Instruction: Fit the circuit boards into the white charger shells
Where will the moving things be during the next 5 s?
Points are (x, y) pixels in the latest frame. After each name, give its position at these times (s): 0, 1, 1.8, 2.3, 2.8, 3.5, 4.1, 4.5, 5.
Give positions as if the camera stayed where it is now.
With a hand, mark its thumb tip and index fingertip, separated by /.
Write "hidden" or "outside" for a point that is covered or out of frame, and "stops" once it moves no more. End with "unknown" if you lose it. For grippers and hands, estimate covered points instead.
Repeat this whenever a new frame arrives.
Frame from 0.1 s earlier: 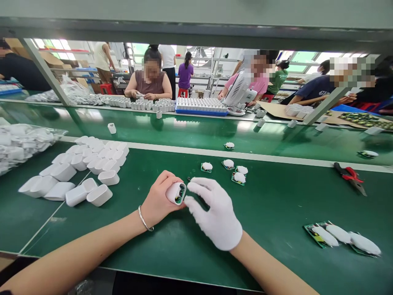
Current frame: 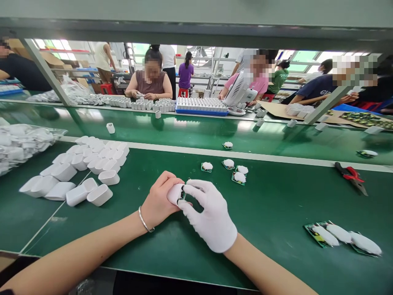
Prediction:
white charger shell: (174, 194) (159, 175) stops
green circuit board with white top: (182, 195) (196, 183) (186, 197) (187, 197) (187, 194) (188, 189) (202, 182) (296, 217) (296, 217)
green circuit board with white top: (228, 145) (228, 145) (228, 145) (228, 145) (228, 145) (228, 145) (228, 145) (197, 142) (165, 139)
left hand: (188, 197)/(184, 184) (164, 177)/(162, 164) (190, 206)/(193, 184) (191, 207)/(193, 183) (191, 209)/(190, 182) (180, 195)/(188, 177) (155, 164)/(159, 166) (157, 138)/(149, 133) (166, 144)/(158, 132)
right hand: (186, 198)/(182, 188) (203, 186)/(202, 183) (189, 188)/(186, 176) (188, 188)/(184, 179) (212, 181)/(198, 172) (187, 194)/(189, 180) (200, 190)/(204, 180) (294, 225)/(294, 219) (266, 215)/(257, 211)

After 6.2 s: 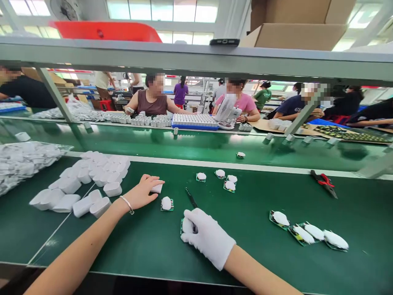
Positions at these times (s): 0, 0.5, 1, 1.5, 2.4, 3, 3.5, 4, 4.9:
white charger shell: (157, 188) (160, 184) (164, 183) (166, 186) (169, 195) (170, 196) (175, 203) (174, 193) (177, 202)
green circuit board with white top: (187, 226) (179, 218) (178, 209) (180, 210) (178, 198) (176, 196) (181, 202) (175, 194) (178, 203)
black tweezers: (192, 198) (192, 198) (192, 198) (192, 198) (192, 198) (192, 198) (192, 198) (192, 198) (197, 190)
left hand: (156, 192)/(165, 184) (163, 188)/(164, 175) (167, 189)/(168, 174) (169, 192)/(169, 177) (174, 202)/(178, 186) (174, 203)/(179, 187) (181, 217)/(185, 194) (175, 206)/(179, 184) (175, 217)/(185, 194)
right hand: (188, 236)/(191, 235) (188, 229)/(179, 213) (183, 217)/(180, 213) (184, 219)/(180, 206) (189, 204)/(182, 199) (184, 201)/(179, 197) (179, 204)/(174, 201) (190, 197)/(194, 197) (191, 185)/(191, 189)

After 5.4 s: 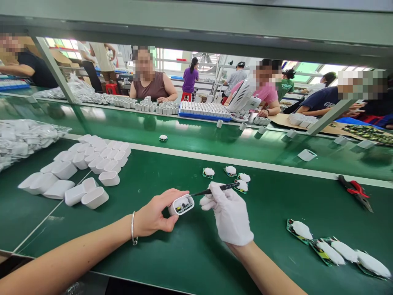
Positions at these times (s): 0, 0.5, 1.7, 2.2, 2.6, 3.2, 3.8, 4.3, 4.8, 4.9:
white charger shell: (182, 205) (182, 207) (185, 135) (162, 130) stops
white charger shell: (95, 197) (95, 197) (95, 197) (95, 197) (95, 197) (101, 194) (132, 222) (136, 230) (139, 231) (140, 233)
green circuit board with white top: (163, 138) (163, 138) (163, 138) (154, 143) (148, 146) (225, 203) (157, 210) (133, 219) (128, 217) (129, 220)
black tweezers: (214, 189) (206, 193) (187, 197) stops
left hand: (174, 214)/(190, 194) (176, 215)/(190, 196) (176, 216)/(181, 182) unknown
right hand: (209, 182)/(209, 185) (201, 185)/(200, 189) (191, 141)/(191, 141) (120, 135)/(122, 131) (164, 154)/(155, 148) (223, 204)/(230, 193) (167, 222)/(176, 204) (154, 233)/(146, 217) (144, 231)/(146, 205) (141, 226)/(145, 203)

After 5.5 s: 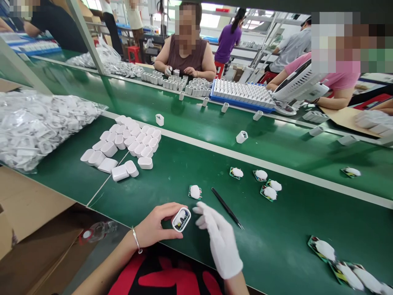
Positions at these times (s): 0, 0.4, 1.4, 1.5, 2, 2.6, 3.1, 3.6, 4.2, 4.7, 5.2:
white charger shell: (181, 219) (184, 222) (183, 223) (183, 223) (184, 223) (183, 224) (183, 224) (183, 224) (183, 222) (206, 245) (229, 266)
green circuit board with white top: (182, 220) (185, 222) (184, 222) (184, 222) (184, 223) (183, 224) (183, 224) (183, 224) (184, 223) (217, 232) (257, 244)
black tweezers: (227, 208) (227, 206) (214, 210) (214, 210) (229, 210) (252, 232) (243, 232) (255, 218) stops
left hand: (184, 235)/(190, 211) (181, 232)/(194, 211) (179, 230)/(194, 214) (179, 230)/(193, 214) (178, 230)/(193, 214) (184, 230)/(192, 205) (229, 222)/(227, 219) (177, 183)/(189, 171) (179, 222)/(186, 209) (194, 231)/(212, 225) (203, 234)/(229, 241)
right hand: (204, 209)/(196, 203) (224, 207)/(224, 207) (205, 202)/(204, 207) (204, 202)/(204, 207) (221, 202)/(219, 204) (237, 223)/(242, 220) (260, 234)/(256, 229) (213, 234)/(220, 220) (191, 228)/(188, 226) (195, 231)/(192, 230) (213, 243)/(215, 251)

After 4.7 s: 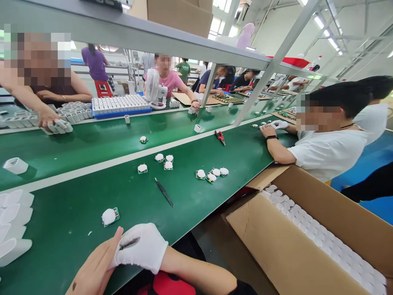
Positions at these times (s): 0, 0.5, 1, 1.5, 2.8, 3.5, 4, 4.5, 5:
white charger shell: (114, 259) (135, 253) (119, 241) (115, 247) (68, 204) (91, 193) (95, 191) (96, 197) (97, 197)
green circuit board with white top: (137, 232) (163, 209) (185, 190) (126, 230) stops
green circuit board with white top: (143, 139) (143, 139) (143, 139) (143, 139) (106, 189) (118, 203) (117, 190) (101, 193) (102, 195)
green circuit board with white top: (211, 178) (211, 178) (211, 178) (210, 181) hidden (182, 189) stops
left hand: (117, 254)/(122, 233) (122, 248)/(139, 230) (119, 245)/(125, 220) (115, 251)/(120, 227) (88, 202)/(80, 189) (106, 196)/(101, 182) (110, 196)/(103, 179) (109, 198)/(108, 181) (110, 199)/(110, 183)
right hand: (112, 255)/(110, 257) (131, 245)/(136, 249) (193, 193)/(193, 193) (204, 179)/(210, 176) (109, 190)/(108, 183) (121, 198)/(128, 184) (126, 195)/(123, 184) (121, 198)/(111, 191) (122, 201)/(114, 189)

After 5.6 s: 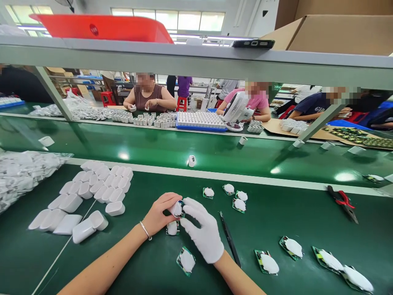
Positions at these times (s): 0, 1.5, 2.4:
black tweezers: (230, 238) (205, 205) (189, 201)
left hand: (180, 213)/(184, 198) (177, 217)/(183, 197) (175, 216)/(180, 190)
right hand: (185, 216)/(184, 205) (205, 207)/(202, 209) (203, 203)/(192, 201)

